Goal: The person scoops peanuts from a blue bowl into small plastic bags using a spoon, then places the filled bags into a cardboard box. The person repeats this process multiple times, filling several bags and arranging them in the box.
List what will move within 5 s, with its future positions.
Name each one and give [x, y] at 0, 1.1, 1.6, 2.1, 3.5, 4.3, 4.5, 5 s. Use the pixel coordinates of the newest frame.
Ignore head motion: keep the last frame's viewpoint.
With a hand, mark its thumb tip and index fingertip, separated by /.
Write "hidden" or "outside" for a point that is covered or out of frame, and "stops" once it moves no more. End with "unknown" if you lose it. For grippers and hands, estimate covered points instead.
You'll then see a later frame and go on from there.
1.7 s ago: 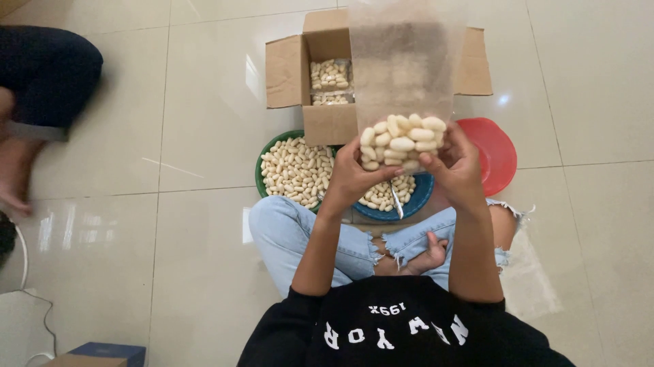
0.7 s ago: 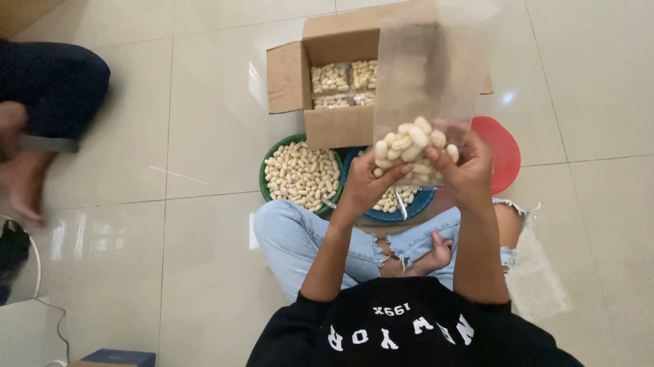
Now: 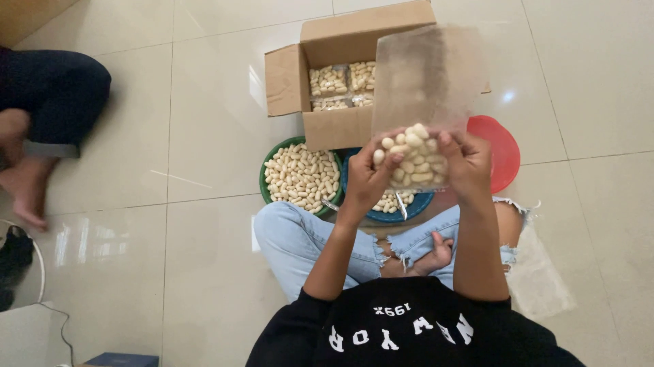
clear plastic bag full of peanuts: [414, 148] [411, 147] [400, 141] [403, 151] [409, 168] [391, 179] [392, 180] [393, 186]
left hand: [408, 152]/[405, 127] [377, 133]/[387, 136] [389, 150]/[347, 123] [384, 162]/[361, 122] [402, 193]/[416, 164] [387, 161]/[378, 164] [381, 161]/[374, 170] [389, 168]/[380, 167]
right hand: [441, 132]/[428, 130] [435, 134]/[428, 150] [422, 153]/[415, 153] [428, 137]/[434, 117] [420, 149]/[415, 156] [400, 164]/[406, 169] [401, 162]/[402, 171] [391, 170]/[399, 165]

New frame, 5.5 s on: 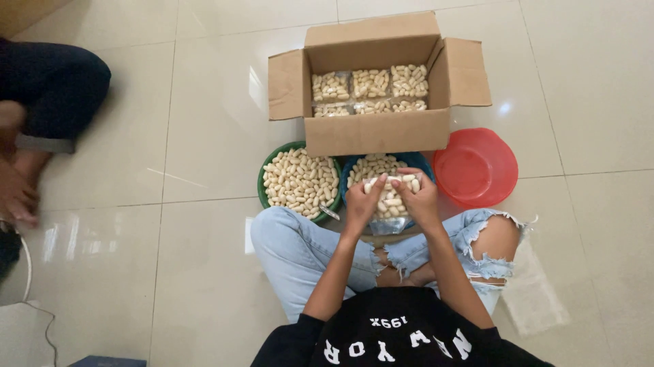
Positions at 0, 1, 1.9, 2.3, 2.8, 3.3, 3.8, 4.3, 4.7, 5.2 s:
clear plastic bag full of peanuts: [391, 197] [391, 198] [386, 191] [385, 185] [395, 75] [336, 78] [334, 111] [333, 119] [328, 113] [340, 101]
left hand: [384, 173]/[372, 199] [396, 193]/[381, 201] [394, 201]/[379, 186] [356, 200]/[359, 195] [365, 184]/[369, 183] [362, 186]/[364, 185] [364, 196]/[364, 197] [370, 205]/[368, 203] [369, 206]/[368, 205] [367, 202]/[365, 199]
right hand: [389, 182]/[397, 169] [400, 177]/[401, 187] [393, 194]/[398, 182] [396, 185]/[397, 179] [408, 78]/[412, 80] [343, 76]/[348, 85] [340, 113]/[353, 116] [346, 131]/[349, 130] [334, 125]/[335, 129] [410, 113]/[407, 110]

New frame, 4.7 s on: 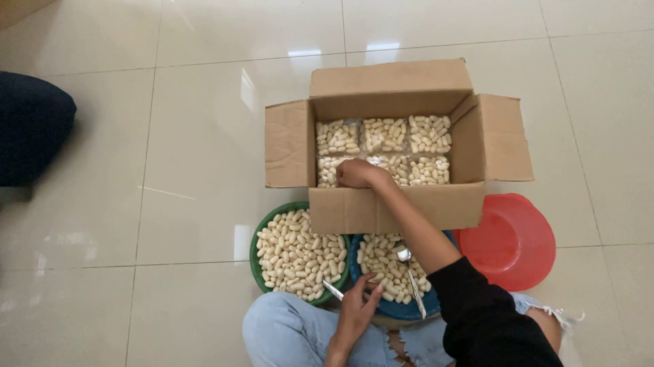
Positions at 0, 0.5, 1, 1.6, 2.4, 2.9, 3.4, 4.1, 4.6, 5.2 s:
clear plastic bag: outside outside outside outside [521, 309] [386, 283] [402, 290] [384, 288] [372, 277] [381, 277]
left hand: [381, 283]/[378, 273] [379, 279]/[375, 267] [394, 280]/[388, 268] [400, 273]/[401, 267] [421, 277]/[423, 254] [394, 264]/[378, 254] [408, 264]/[387, 231] [387, 264]/[390, 262] [398, 259]/[400, 250] [418, 277]/[416, 271]
right hand: [340, 181]/[341, 183] [431, 191]/[427, 185] [469, 330]/[474, 343] [540, 360]/[550, 365] [519, 292]/[506, 286] [415, 292]/[418, 259] [434, 257]/[436, 275] [423, 270]/[432, 258] [420, 252]/[413, 251] [397, 269]/[402, 244]

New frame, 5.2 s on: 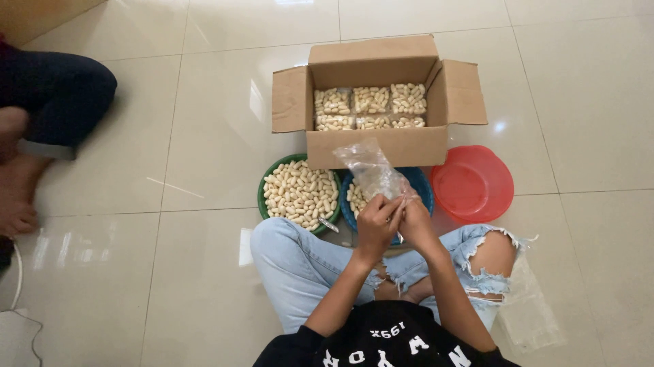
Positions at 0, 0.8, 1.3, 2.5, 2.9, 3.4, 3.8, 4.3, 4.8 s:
clear plastic bag: [372, 173] [401, 175] [416, 203] [363, 192] [367, 194] [365, 190] [374, 190] [382, 183] [379, 190]
left hand: [406, 203]/[404, 200] [404, 216]/[401, 214] [428, 237]/[428, 235] [325, 180]/[342, 183] [337, 186]/[352, 188] [334, 191]/[352, 192] [351, 192]/[373, 198] [371, 217]/[354, 204] [377, 213]/[351, 172]
right hand: [389, 208]/[394, 188] [393, 194]/[390, 178] [383, 187]/[398, 171] [409, 207]/[410, 194] [403, 202]/[395, 190] [409, 207]/[411, 197] [366, 213]/[399, 157] [383, 189]/[412, 153] [406, 207]/[427, 172]

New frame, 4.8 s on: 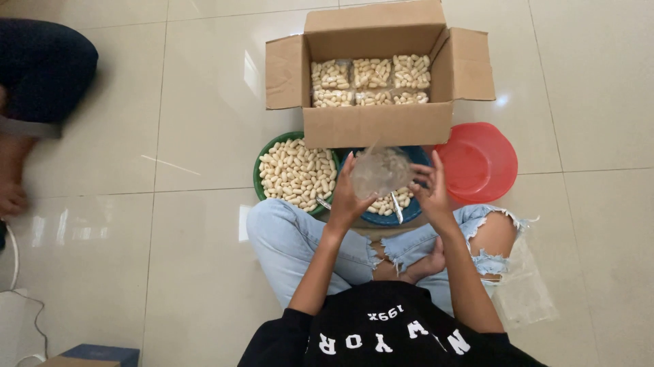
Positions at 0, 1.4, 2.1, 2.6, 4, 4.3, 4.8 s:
metal spoon: [395, 203] [401, 191] [429, 187] [424, 187] [460, 163] [439, 164] [465, 153]
left hand: [378, 196]/[351, 152] [370, 199]/[350, 168] [362, 187]/[350, 159] stops
right hand: [408, 190]/[431, 153] [403, 205]/[393, 201] [435, 183]/[434, 185] [438, 181]/[429, 188] [487, 161]/[476, 175] [460, 157]/[450, 171] [480, 163]/[473, 156]

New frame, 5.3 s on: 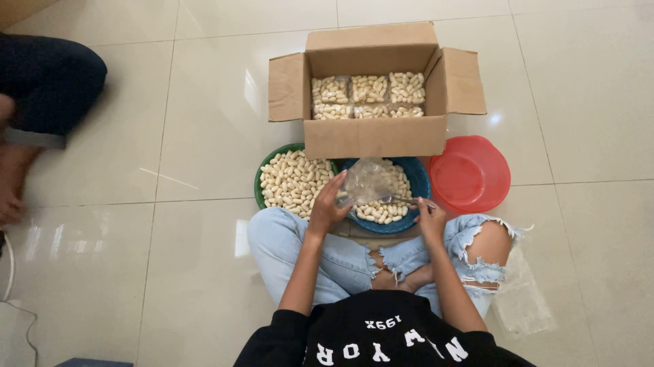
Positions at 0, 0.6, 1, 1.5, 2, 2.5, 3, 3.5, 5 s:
metal spoon: [408, 202] [404, 203] [405, 202] [410, 198] [409, 199] [410, 197] [434, 185] [426, 181] [416, 196]
right hand: [419, 197]/[415, 198] [412, 198]/[411, 198] [419, 196]/[415, 198] [425, 195]/[420, 194] [423, 196]/[418, 198] [428, 195]/[422, 196] [453, 184]/[446, 188] [448, 180]/[442, 178] [432, 195]/[426, 194]

